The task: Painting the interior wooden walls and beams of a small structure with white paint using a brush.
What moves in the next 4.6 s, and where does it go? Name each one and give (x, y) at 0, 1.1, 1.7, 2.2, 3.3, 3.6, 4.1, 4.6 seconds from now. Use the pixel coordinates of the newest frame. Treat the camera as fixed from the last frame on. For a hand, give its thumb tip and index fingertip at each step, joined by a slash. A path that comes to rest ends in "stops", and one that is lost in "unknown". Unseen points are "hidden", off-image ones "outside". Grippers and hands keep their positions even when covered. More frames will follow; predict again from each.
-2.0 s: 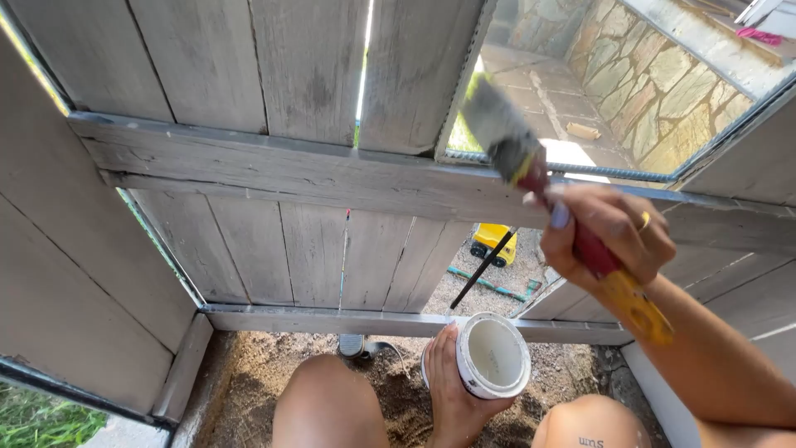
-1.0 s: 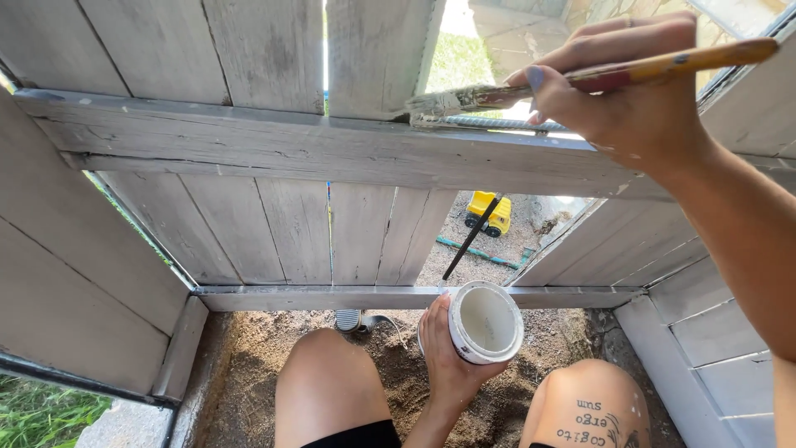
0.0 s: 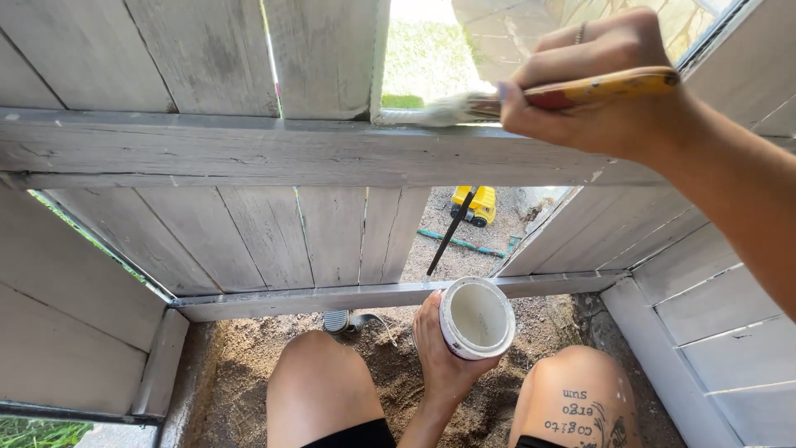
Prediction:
paintbrush with red and yellow handle: (545, 97) (605, 96) (699, 89) (681, 113) (695, 139) outside (742, 172) hidden
right hand: (508, 89)/(521, 112) (574, 86)/(587, 116) (639, 92)/(642, 81) (642, 104)/(652, 129) (671, 118)/(657, 125) outside (761, 153)/(737, 153) unknown

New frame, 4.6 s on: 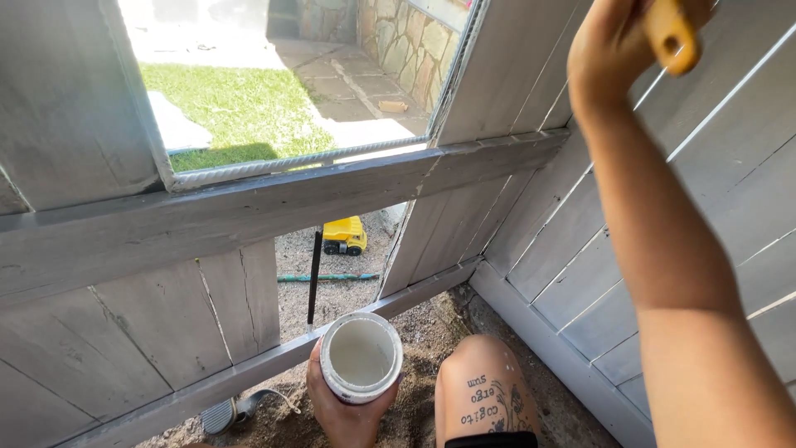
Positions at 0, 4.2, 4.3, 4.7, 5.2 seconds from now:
paintbrush with red and yellow handle: hidden (465, 324) (470, 346) (522, 362) (429, 356)
white paint can: (359, 358) hidden (389, 338) (384, 355) (379, 368)

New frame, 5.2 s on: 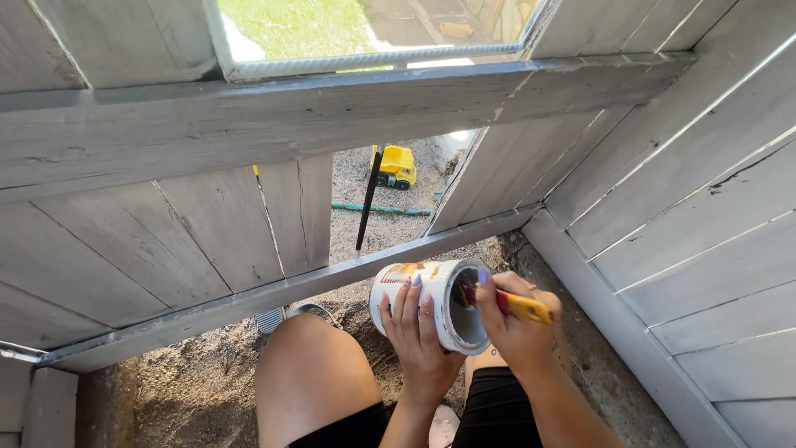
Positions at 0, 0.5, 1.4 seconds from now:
paintbrush with red and yellow handle: (495, 299) (530, 298) (504, 323)
left hand: (476, 324)/(430, 298) (461, 322)/(403, 297) (465, 317)/(411, 286)
right hand: (482, 279)/(485, 290) (544, 279)/(531, 291) (480, 328)/(497, 315)

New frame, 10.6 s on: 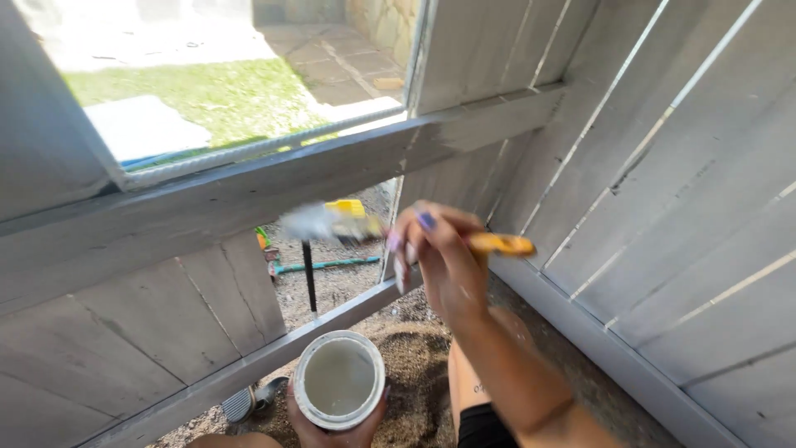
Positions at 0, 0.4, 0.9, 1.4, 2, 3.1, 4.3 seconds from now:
paintbrush with red and yellow handle: (400, 234) (460, 346) (432, 346) (370, 367) (372, 378) (399, 366) (404, 264)
white paint can: (338, 381) (353, 376) (357, 374) (359, 383) (355, 397) (341, 400) (333, 390)
left hand: (363, 404)/(309, 371) (394, 394)/(313, 370) (400, 387)/(316, 371) (398, 391)/(320, 378) (395, 401)/(315, 394) (383, 410)/(294, 402) (373, 406)/(295, 383)
right hand: (428, 223)/(409, 252) (473, 343)/(458, 333) (443, 340)/(429, 337) (366, 371)/(360, 366) (369, 377)/(359, 376) (426, 340)/(411, 346) (402, 277)/(403, 268)

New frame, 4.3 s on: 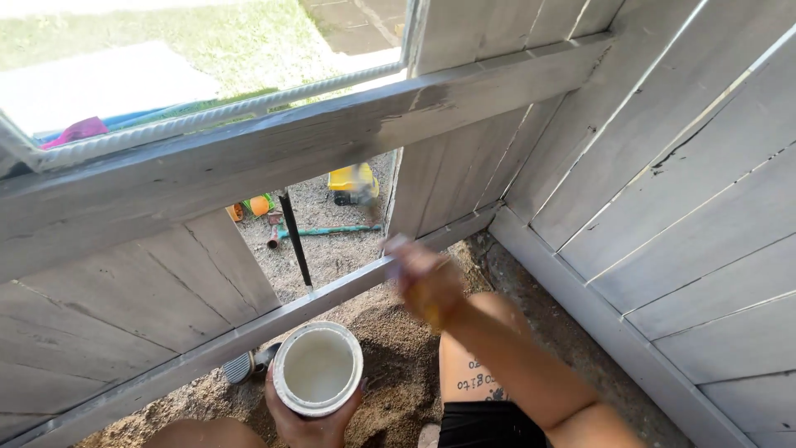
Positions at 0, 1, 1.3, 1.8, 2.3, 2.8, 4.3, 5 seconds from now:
paintbrush with red and yellow handle: (396, 249) (361, 260) (550, 167) (286, 277) (572, 125) (362, 171) (437, 34) (409, 38)
white paint can: (317, 370) (319, 373) (315, 371) (321, 370) (316, 379) (328, 374) (343, 365) (340, 367)
left hand: (358, 388)/(277, 362) (361, 391)/(282, 359) (361, 398)/(287, 359) (362, 388)/(280, 362) (357, 399)/(276, 368) (368, 397)/(286, 366) (384, 387)/(297, 357) (380, 389)/(295, 362)
right hand: (393, 264)/(393, 255) (389, 287)/(386, 279) (554, 182)/(544, 168) (342, 289)/(324, 285) (564, 136)/(564, 123) (407, 204)/(390, 185) outside/(432, 8) outside/(423, 10)

